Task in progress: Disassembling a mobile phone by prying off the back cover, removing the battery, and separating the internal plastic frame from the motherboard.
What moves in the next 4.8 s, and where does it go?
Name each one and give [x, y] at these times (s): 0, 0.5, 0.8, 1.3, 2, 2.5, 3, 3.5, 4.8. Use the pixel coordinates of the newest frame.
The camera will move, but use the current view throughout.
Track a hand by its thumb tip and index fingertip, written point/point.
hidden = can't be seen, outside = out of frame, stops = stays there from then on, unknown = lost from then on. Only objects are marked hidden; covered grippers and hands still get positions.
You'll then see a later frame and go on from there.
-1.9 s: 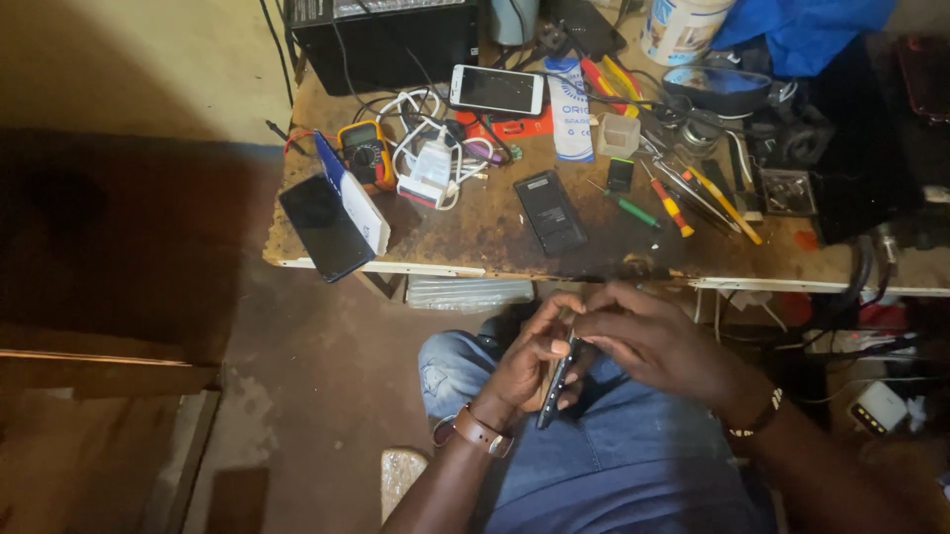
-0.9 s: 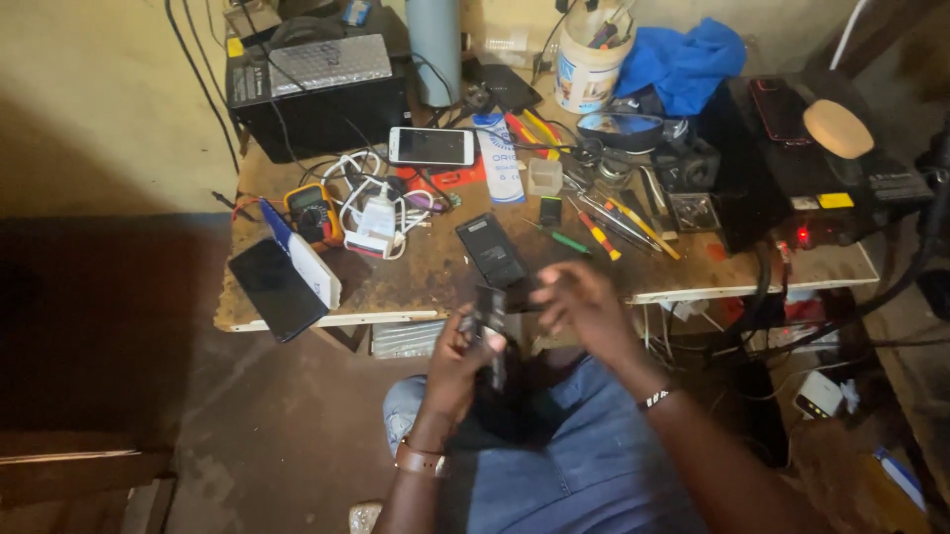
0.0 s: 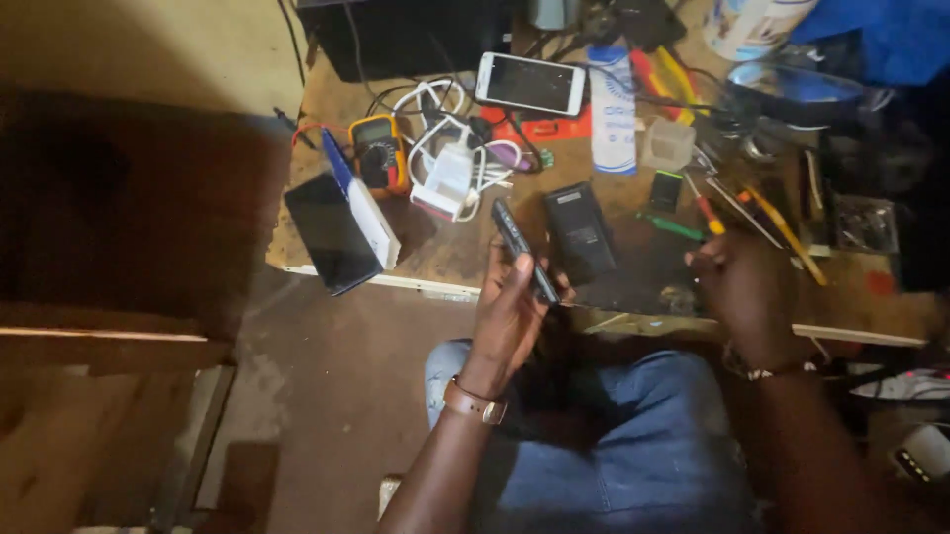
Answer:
black phone body with exposed inner frame: [524, 252] [533, 257] [537, 259] [543, 264] [539, 267] stops
left hand: [527, 260]/[517, 239] [548, 270]/[529, 234] [551, 272]/[534, 236] [558, 278]/[539, 239] [555, 283]/[534, 233] [559, 283]/[533, 233] [562, 284]/[529, 232] [567, 290]/[539, 236] [559, 283]/[529, 232]
right hand: [688, 257]/[701, 265] [705, 269]/[716, 266] [688, 271]/[705, 269] [706, 252]/[701, 237] [583, 338]/[584, 319] [580, 329]/[577, 322] stops

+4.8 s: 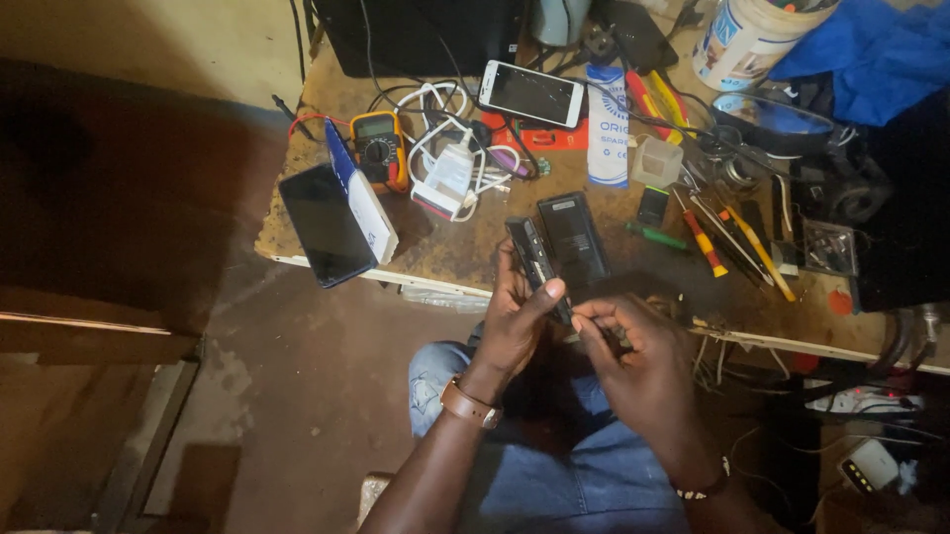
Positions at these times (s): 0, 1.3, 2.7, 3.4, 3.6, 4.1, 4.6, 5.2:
left hand: [558, 281]/[530, 231] [561, 281]/[529, 231] [539, 272]/[535, 235] [545, 274]/[533, 238] [541, 274]/[534, 239] [546, 276]/[543, 240] stops

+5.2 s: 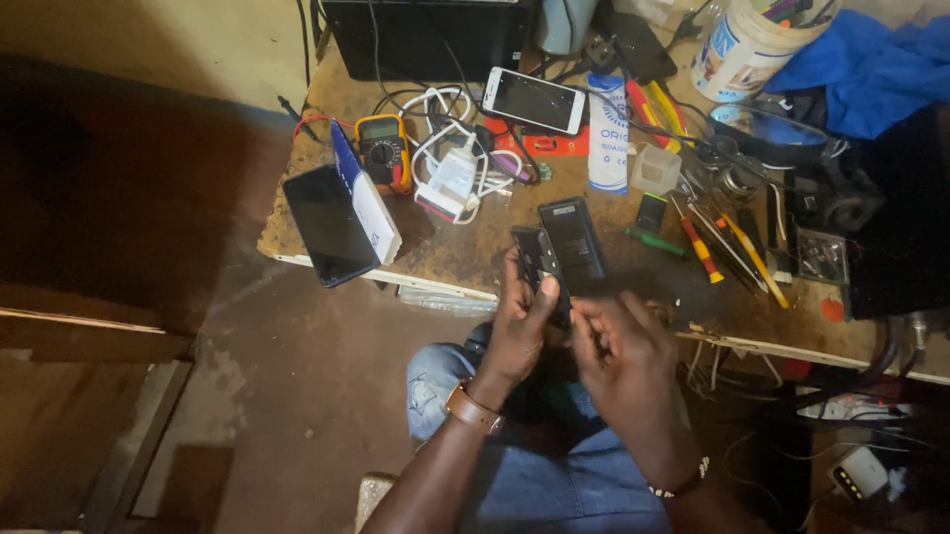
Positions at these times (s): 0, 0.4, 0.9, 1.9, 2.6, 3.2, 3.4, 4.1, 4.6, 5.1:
black phone body with exposed inner frame: [542, 276] [551, 280] [555, 285] [550, 276] [563, 280] [566, 284] [567, 284] [566, 286] [558, 285] [571, 285]
thin metal pry tool: [577, 312] [576, 310] [577, 319] [575, 302] [583, 313] [599, 282] [592, 280] [593, 283] hidden hidden
left hand: [551, 279]/[537, 242] [547, 277]/[538, 241] [549, 275]/[551, 249] [578, 308]/[550, 248] [581, 317]/[565, 255] [584, 323]/[563, 253] [585, 322]/[565, 251] [585, 323]/[564, 254] [579, 317]/[552, 247] [587, 321]/[572, 256]
right hand: [580, 321]/[576, 309] [579, 317]/[572, 309] [581, 321]/[571, 311] [578, 311]/[572, 299] [585, 315]/[577, 312] [607, 292]/[603, 285] [603, 287]/[597, 277] [601, 292]/[595, 277] [598, 286]/[594, 280] [606, 287]/[596, 287]

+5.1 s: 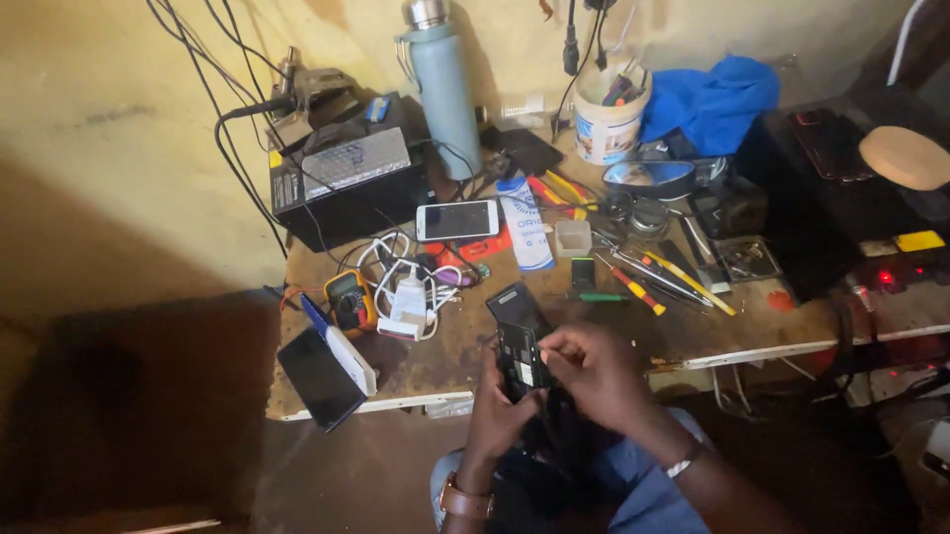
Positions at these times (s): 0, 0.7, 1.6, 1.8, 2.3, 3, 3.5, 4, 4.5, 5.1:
black phone body with exposed inner frame: [521, 360] [518, 364] [516, 377] [519, 377] [521, 383] [535, 381] [534, 344] [503, 359] stops
thin metal pry tool: hidden hidden [537, 372] [540, 371] [548, 379] [576, 394] [571, 396] [566, 398] [539, 381] [524, 395]
left hand: [545, 388]/[514, 335] [540, 389]/[518, 339] [544, 401]/[506, 343] [545, 401]/[503, 343] [543, 403]/[510, 346] [547, 403]/[520, 334] [519, 368]/[522, 348] [504, 364]/[494, 365] [500, 364]/[481, 337] [494, 364]/[482, 338]
right hand: [543, 353]/[539, 356] [540, 353]/[530, 350] [546, 381]/[539, 370] [546, 380]/[536, 364] [558, 381]/[545, 372] [580, 372]/[568, 356] [563, 343]/[561, 347] [574, 382]/[557, 372] [547, 390]/[537, 371] [531, 401]/[528, 395]

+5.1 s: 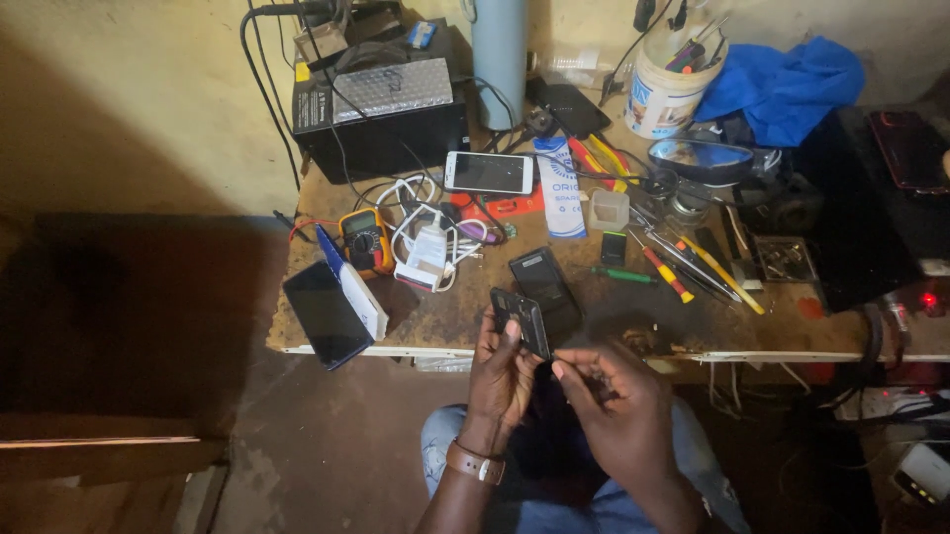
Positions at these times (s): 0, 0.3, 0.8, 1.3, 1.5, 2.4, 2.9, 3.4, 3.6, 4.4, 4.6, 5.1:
black phone body with exposed inner frame: [521, 322] [520, 321] [520, 320] [522, 321] [525, 323] [519, 323] [521, 320] [526, 321] [528, 323] [515, 326] [498, 336] [500, 345]
thin metal pry tool: [552, 360] [551, 354] [551, 351] [559, 351] [561, 353] [554, 351] [561, 350] [564, 353] [568, 351] [560, 358] [545, 363] [523, 388]
left hand: [514, 325]/[502, 297] [516, 326]/[501, 297] [517, 325]/[501, 294] [518, 326]/[494, 289] [520, 326]/[504, 291] [515, 326]/[500, 291] [517, 325]/[495, 292] [521, 327]/[500, 290] [524, 327]/[503, 287] [516, 327]/[506, 302] [493, 329]/[494, 294] [467, 322]/[504, 310]
right hand: [560, 368]/[557, 361] [557, 360]/[555, 356] [556, 360]/[554, 355] [562, 356]/[560, 359] [563, 358]/[562, 359] [559, 356]/[554, 354] [566, 356]/[563, 362] [566, 356]/[567, 358] [569, 355]/[570, 361] [563, 361]/[561, 360] [556, 371]/[551, 367] [523, 396]/[518, 405]

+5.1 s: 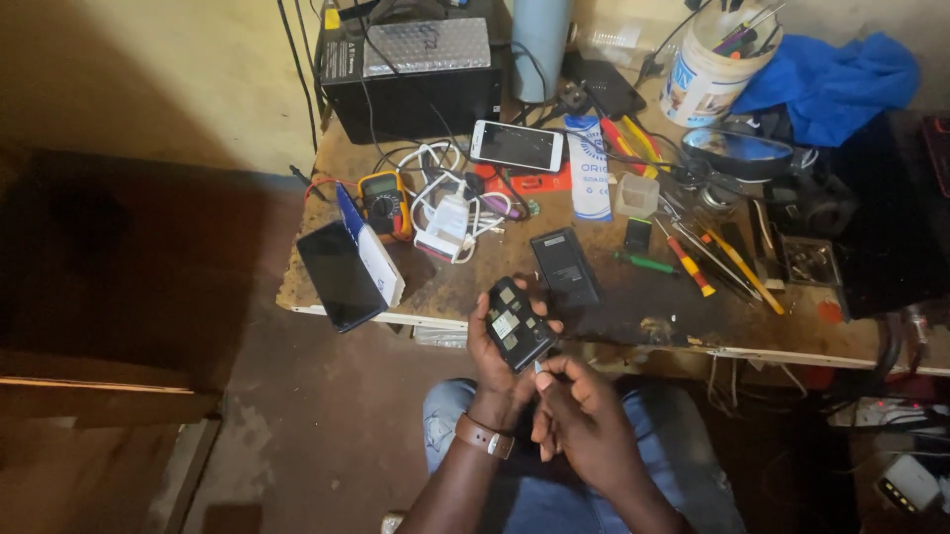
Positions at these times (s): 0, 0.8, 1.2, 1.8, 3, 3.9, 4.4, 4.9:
left hand: [485, 297]/[524, 288] [476, 294]/[522, 288] [475, 294]/[522, 289] [474, 297]/[507, 284] [483, 301]/[516, 292] [473, 299]/[520, 295] [477, 298]/[518, 293] [504, 305]/[522, 297]
right hand: [539, 376]/[532, 384] [534, 374]/[529, 391] [530, 375]/[526, 386] [531, 372]/[530, 388] [538, 371]/[535, 383] [533, 373]/[529, 384] [532, 372]/[529, 384] [552, 368]/[556, 382]

